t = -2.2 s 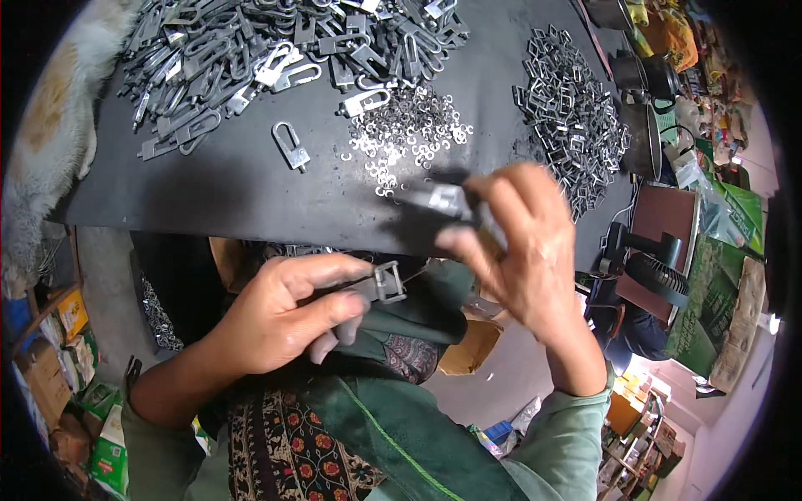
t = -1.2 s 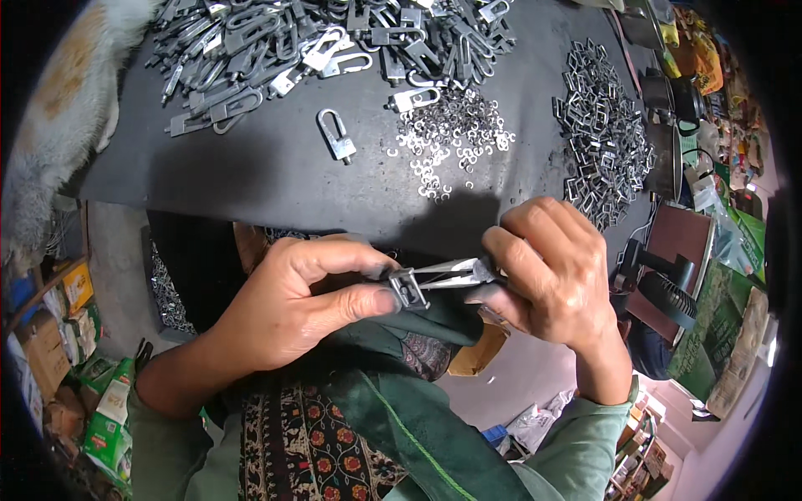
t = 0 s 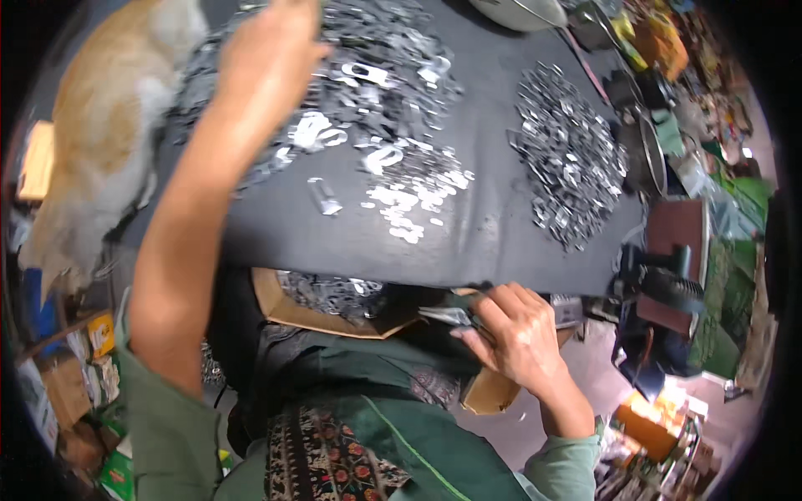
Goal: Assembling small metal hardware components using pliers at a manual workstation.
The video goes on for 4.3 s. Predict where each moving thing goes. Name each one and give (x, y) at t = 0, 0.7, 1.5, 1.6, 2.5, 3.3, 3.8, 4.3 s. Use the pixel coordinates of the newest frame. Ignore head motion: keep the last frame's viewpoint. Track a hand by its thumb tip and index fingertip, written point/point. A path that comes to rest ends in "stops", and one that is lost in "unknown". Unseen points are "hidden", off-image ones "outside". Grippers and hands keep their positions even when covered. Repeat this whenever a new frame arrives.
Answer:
yellow-handled needle-nose pliers: (456, 318) (510, 152) (513, 208) (514, 223) (458, 288) (481, 239) (468, 216) (463, 232)
metal snap hook: hidden (260, 60) (314, 241) (338, 255) (398, 304) (366, 319) (381, 339) (378, 328)
rectangular metal swivel loop: hidden hidden hidden hidden (436, 298) (395, 312) (411, 346) (409, 332)
left hand: (319, 39)/(311, 4) (264, 60)/(255, 57) (295, 222)/(326, 197) (327, 248)/(352, 235) (400, 308)/(409, 305) (370, 325)/(389, 306) (393, 349)/(410, 335) (395, 339)/(404, 325)
right hand: (461, 328)/(478, 308) (518, 161)/(530, 159) (524, 224)/(531, 213) (526, 243)/(534, 233) (434, 306)/(447, 299) (481, 261)/(492, 233) (482, 240)/(484, 205) (476, 253)/(476, 216)

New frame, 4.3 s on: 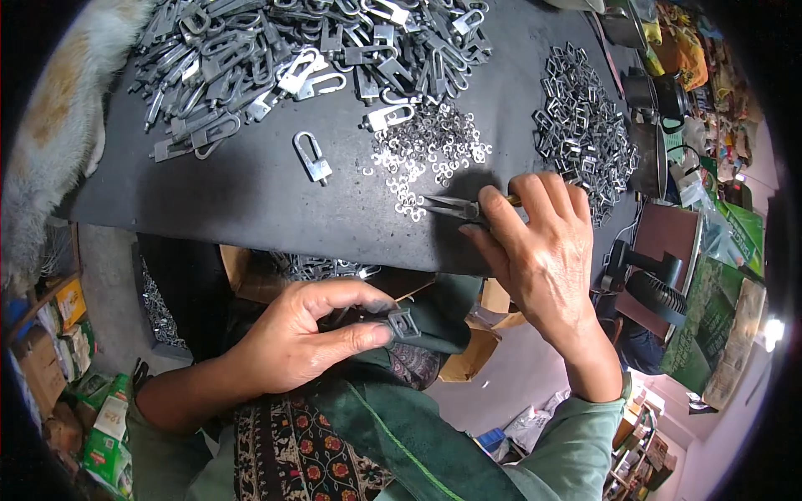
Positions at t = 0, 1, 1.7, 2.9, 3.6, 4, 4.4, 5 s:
yellow-handled needle-nose pliers: (471, 212) (473, 290) (505, 277) (485, 285) (440, 273) (486, 214) (478, 194) (476, 183)
metal snap hook: (366, 319) (389, 300) hidden hidden hidden hidden hidden hidden
rectangular metal swivel loop: (402, 326) (421, 307) hidden hidden hidden hidden hidden hidden
metal snap hook: hidden hidden (297, 293) (412, 303) (381, 326) (359, 334) (361, 334) (361, 323)
rectangular metal swivel loop: hidden hidden hidden (453, 292) (414, 326) (394, 341) (396, 344) (396, 328)
left hand: (386, 335)/(395, 316) (401, 311)/(412, 295) (302, 292)/(320, 270) (419, 309)/(420, 305) (388, 337)/(398, 324) (381, 345)/(391, 329) (384, 351)/(390, 334) (382, 337)/(388, 320)
right hand: (482, 236)/(491, 196) (485, 304)/(499, 258) (507, 291)/(520, 282) (451, 302)/(466, 293) (448, 309)/(460, 276) (490, 239)/(510, 209) (493, 214)/(503, 184) (499, 204)/(499, 168)

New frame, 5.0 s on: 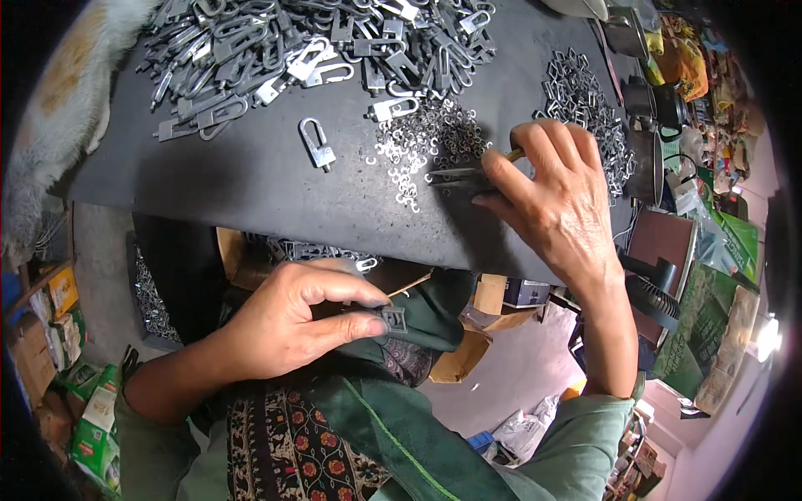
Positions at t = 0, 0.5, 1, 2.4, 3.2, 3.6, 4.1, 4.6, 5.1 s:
yellow-handled needle-nose pliers: (476, 179) (478, 174) (483, 183) (455, 269) (446, 281) (409, 302) (564, 201) (555, 193) (455, 285)
metal snap hook: (358, 313) (359, 311) (364, 294) (369, 276) (367, 287) (341, 291) hidden hidden hidden
rectangular metal swivel loop: (393, 319) (394, 317) (399, 300) (401, 281) (401, 293) (365, 292) hidden hidden hidden
metal snap hook: hidden hidden hidden hidden hidden hidden outside (332, 247) (379, 271)
left hand: (380, 327)/(385, 311) (379, 328)/(384, 308) (384, 314)/(389, 293) (387, 298)/(388, 280) (387, 308)/(391, 291) outside (215, 9)/outside (348, 274)/(355, 215) (402, 293)/(399, 281)
right hand: (498, 201)/(499, 165) (501, 194)/(500, 154) (503, 210)/(506, 173) (469, 271)/(483, 227) (452, 297)/(475, 248) (420, 320)/(436, 293) (555, 221)/(569, 226) (557, 210)/(569, 220) (428, 290)/(441, 283)

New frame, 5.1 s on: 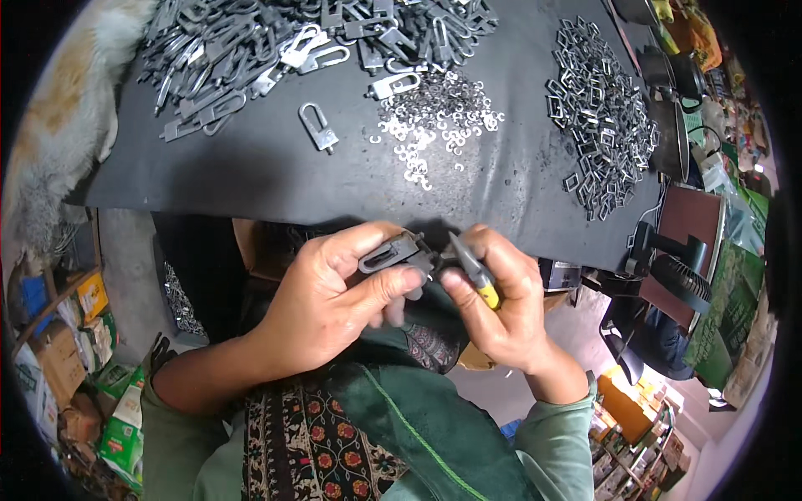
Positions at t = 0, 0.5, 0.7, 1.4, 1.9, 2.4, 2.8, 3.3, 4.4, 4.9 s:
yellow-handled needle-nose pliers: (471, 264) (436, 293) (427, 279) (473, 165) (481, 241) (476, 267) (538, 246) (572, 184) (439, 298) (485, 171)
metal snap hook: (391, 253) (392, 300) (387, 298) (360, 272) (377, 254) (389, 264) (328, 274) hidden hidden hidden
rectangular metal swivel loop: (441, 262) (429, 302) (422, 300) (395, 282) (417, 260) (425, 272) hidden hidden hidden hidden
metal snap hook: hidden hidden hidden hidden hidden hidden hidden (362, 284) (394, 301) (365, 298)
rectangular metal swivel loop: hidden hidden hidden hidden hidden hidden hidden hidden (428, 307) (400, 299)
left hand: (415, 275)/(413, 263) (391, 294)/(400, 281) (384, 288)/(399, 273) (386, 292)/(400, 280) (398, 270)/(408, 255) (408, 274)/(416, 261) (320, 276)/(336, 258) (360, 280)/(380, 267) (405, 317)/(413, 309) (373, 319)/(393, 304)
right hand: (443, 271)/(457, 263) (422, 308)/(439, 295) (429, 334)/(432, 296) (508, 172)/(490, 134) (491, 263)/(509, 198) (483, 295)/(508, 246) (536, 242)/(556, 230) (569, 199)/(586, 216) (431, 311)/(445, 297) (495, 201)/(512, 164)

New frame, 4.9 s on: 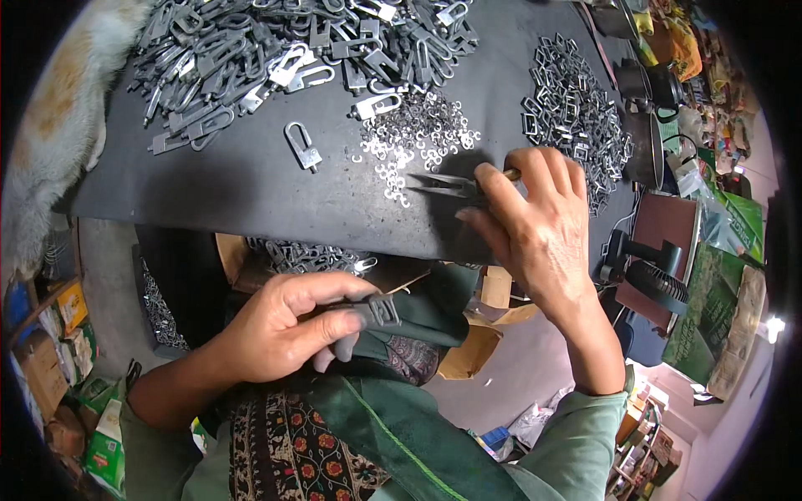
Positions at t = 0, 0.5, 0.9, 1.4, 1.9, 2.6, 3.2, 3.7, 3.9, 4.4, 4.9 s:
yellow-handled needle-nose pliers: (464, 188) (460, 187) (449, 272) (437, 281) (412, 309) (587, 211) (562, 195) (549, 205) (555, 198) (540, 229) (432, 284)
metal snap hook: (348, 311) (349, 297) (357, 282) (351, 288) hidden hidden hidden hidden hidden hidden hidden
rectangular metal swivel loop: (382, 311) (380, 302) (390, 287) (384, 287) hidden hidden hidden hidden hidden hidden hidden
metal snap hook: hidden hidden hidden hidden hidden (118, 100) (345, 298) (351, 306) (352, 306) (390, 283) (384, 298)
rectangular metal swivel loop: hidden hidden hidden hidden hidden hidden hidden hidden hidden (512, 242) (416, 295)
left hand: (357, 330)/(376, 316) (364, 311)/(371, 288) (374, 297)/(385, 286) (370, 299)/(372, 278) (277, 0)/outside (104, 110)/(139, 92) (354, 313)/(373, 283) (360, 319)/(368, 312) (360, 323)/(371, 315) (397, 294)/(398, 291) (388, 304)/(391, 299)
right hand: (473, 216)/(490, 181) (474, 210)/(479, 170) (464, 296)/(481, 233) (441, 301)/(457, 257) (423, 324)/(436, 292) (574, 219)/(583, 238) (555, 205)/(566, 218) (544, 213)/(559, 225) (552, 211)/(568, 221) (510, 242)/(526, 244) (410, 315)/(425, 297)

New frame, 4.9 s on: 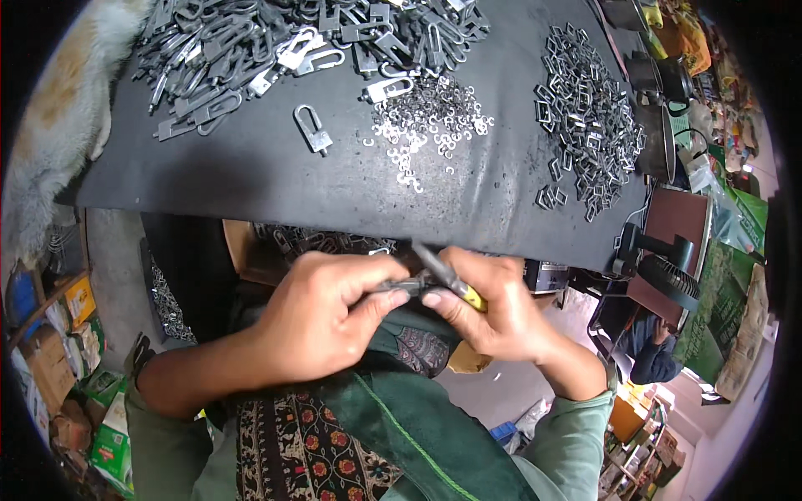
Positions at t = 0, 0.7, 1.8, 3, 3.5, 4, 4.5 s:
yellow-handled needle-nose pliers: (444, 273) (472, 184) (455, 272) (472, 260) (463, 288) (438, 271) (490, 194)
metal snap hook: (395, 287) (369, 295) (367, 276) hidden hidden hidden hidden
rectangular metal swivel loop: (427, 284) (405, 287) (406, 285) hidden hidden hidden hidden
metal snap hook: hidden hidden hidden (405, 278) (403, 304) (400, 305) (356, 310)
rectangular metal swivel loop: hidden hidden hidden (444, 264) (435, 294) (421, 297) (388, 310)
left hand: (399, 294)/(402, 288) (375, 304)/(392, 287) (392, 294)/(397, 285) (409, 285)/(414, 278) (403, 302)/(413, 313) (397, 302)/(396, 293) (364, 322)/(387, 303)
right hand: (421, 305)/(437, 287) (494, 206)/(484, 156) (464, 287)/(486, 236) (434, 279)/(446, 267) (432, 301)/(443, 288) (418, 316)/(431, 305) (489, 209)/(515, 189)

